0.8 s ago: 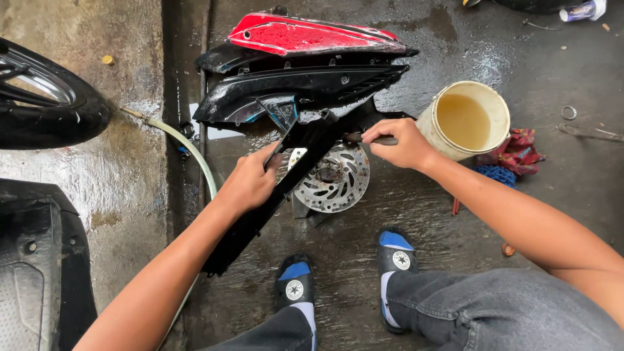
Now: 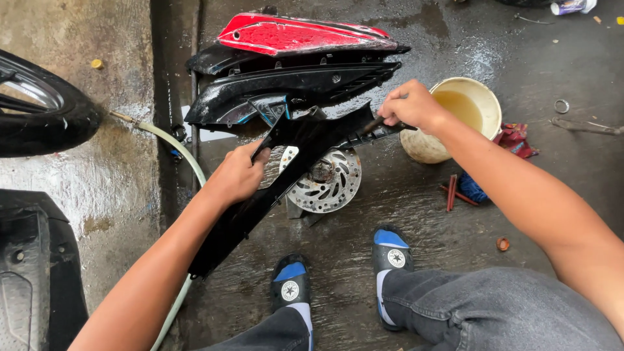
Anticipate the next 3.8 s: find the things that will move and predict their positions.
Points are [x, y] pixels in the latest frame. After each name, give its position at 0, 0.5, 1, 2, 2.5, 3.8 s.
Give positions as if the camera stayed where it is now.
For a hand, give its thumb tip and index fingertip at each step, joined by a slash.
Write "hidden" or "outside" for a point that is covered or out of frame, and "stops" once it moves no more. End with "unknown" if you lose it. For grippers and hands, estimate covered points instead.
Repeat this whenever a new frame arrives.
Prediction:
long black plastic fairing panel: [298, 166] [302, 169] [301, 169] [305, 170] [303, 170] [302, 178]
small dark scrubbing brush: [378, 122] [382, 124] [397, 123] [395, 129] [405, 130] [391, 133]
left hand: [265, 152]/[274, 162] [272, 158]/[284, 155] [269, 155]/[278, 160] [270, 157]/[278, 164] [268, 156]/[275, 164] [274, 158]/[281, 157]
right hand: [383, 111]/[380, 111] [383, 116]/[382, 118] [396, 121]/[394, 127] [393, 124]/[391, 130] [407, 128]/[408, 136] [388, 137]/[387, 139]

